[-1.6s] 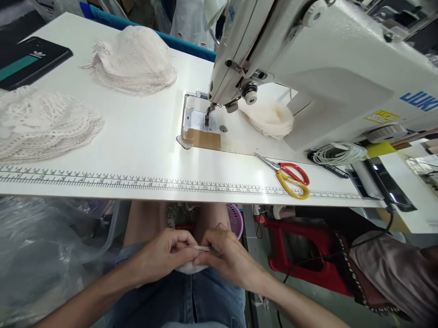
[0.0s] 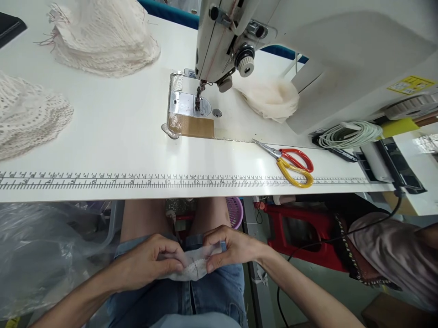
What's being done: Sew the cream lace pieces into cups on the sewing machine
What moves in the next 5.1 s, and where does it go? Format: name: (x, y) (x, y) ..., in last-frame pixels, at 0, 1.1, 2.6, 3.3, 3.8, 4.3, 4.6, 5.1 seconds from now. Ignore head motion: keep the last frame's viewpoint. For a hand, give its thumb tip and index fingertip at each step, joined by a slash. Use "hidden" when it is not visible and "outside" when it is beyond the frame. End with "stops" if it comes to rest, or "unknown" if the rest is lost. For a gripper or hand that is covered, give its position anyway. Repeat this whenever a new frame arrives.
cream lace cup piece: (193, 264) (196, 254) (202, 260) (206, 264) (203, 258) (203, 259) (204, 259) (200, 259)
left hand: (185, 267)/(187, 277) (194, 270)/(197, 262) (196, 270)/(191, 273) (197, 272)/(201, 274) (199, 273)/(200, 270) (197, 267)/(196, 275) (197, 267)/(196, 276) (191, 270)/(188, 275)
right hand: (207, 274)/(206, 266) (204, 270)/(202, 259) (223, 269)/(218, 260) (220, 279)/(210, 261) (212, 269)/(208, 258) (221, 268)/(213, 257) (213, 272)/(206, 259) (212, 262)/(210, 256)

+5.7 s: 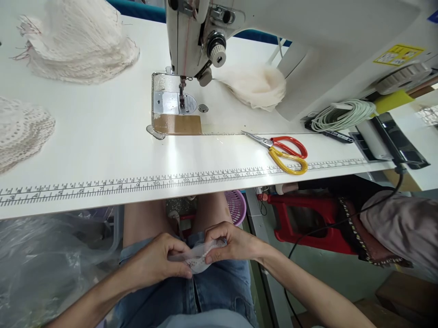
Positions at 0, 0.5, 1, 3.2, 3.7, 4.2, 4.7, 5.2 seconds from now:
cream lace cup piece: (197, 257) (197, 259) (196, 261) hidden hidden (301, 145) (295, 145) (295, 145)
cream lace cup piece: hidden hidden hidden hidden hidden hidden (187, 267) (191, 251)
right hand: (206, 265)/(207, 259) (215, 268)/(210, 259) (217, 268)/(211, 259) unknown

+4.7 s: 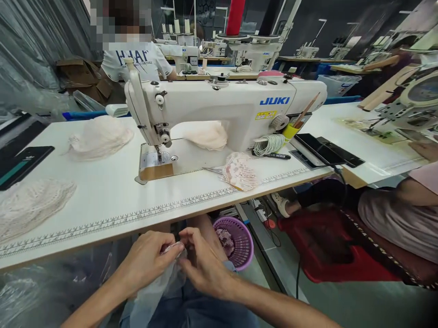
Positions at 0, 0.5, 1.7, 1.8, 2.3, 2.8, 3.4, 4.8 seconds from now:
cream lace cup piece: (159, 282) (164, 269) (184, 257) (185, 256) (185, 257) (188, 252) (189, 256) (178, 266)
left hand: (181, 242)/(162, 258) (170, 250)/(171, 265) (190, 242)/(190, 259) (191, 242)/(191, 258) (190, 244)/(193, 255) (191, 244)/(195, 253) (193, 247)/(196, 255) (179, 276)/(179, 270)
right hand: (182, 263)/(179, 239) (179, 266)/(181, 265) (188, 252)/(189, 250) (189, 248)/(189, 250) (201, 244)/(198, 251) (203, 250)/(202, 250) (207, 248)/(207, 252) (189, 266)/(190, 266)

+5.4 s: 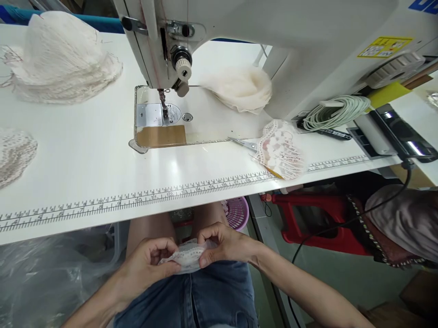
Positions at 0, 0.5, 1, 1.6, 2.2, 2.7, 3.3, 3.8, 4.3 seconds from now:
cream lace cup piece: (187, 257) (187, 259) (183, 261) (196, 292) (142, 201) (157, 156) (149, 135) (150, 124) (135, 114)
left hand: (185, 263)/(178, 264) (191, 262)/(187, 268) (193, 261)/(186, 269) (199, 282)/(190, 283) (167, 182)/(147, 185) (155, 125)/(165, 138) (155, 111)/(166, 116) (154, 105)/(167, 111) (157, 129)/(170, 138)
right hand: (200, 272)/(203, 256) (199, 274)/(203, 260) (195, 276)/(199, 263) (202, 246)/(180, 230) (181, 209)/(174, 202) (165, 133)/(168, 144) (171, 129)/(163, 117) (171, 130)/(163, 118) (170, 127)/(171, 132)

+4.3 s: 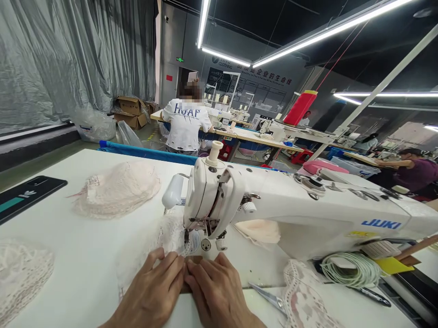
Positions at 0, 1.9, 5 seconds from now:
cream lace cup piece: (307, 299) (307, 299) outside

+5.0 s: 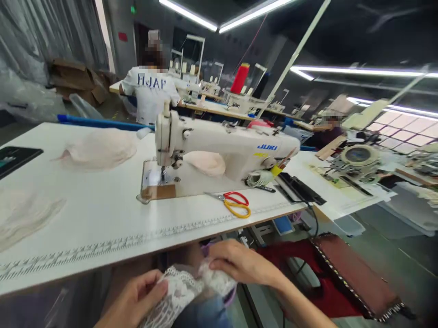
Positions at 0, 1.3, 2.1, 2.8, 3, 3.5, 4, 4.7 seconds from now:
cream lace cup piece: (216, 279) (171, 291) (164, 294) (162, 303) (160, 306) (165, 298) (172, 297) (173, 303)
right hand: (208, 271)/(211, 277) (179, 282)/(181, 290) (168, 305)/(172, 294) (169, 326)/(172, 309) (168, 323)/(174, 312) (176, 314)/(175, 311) (179, 324)/(178, 314) (181, 321)/(177, 317)

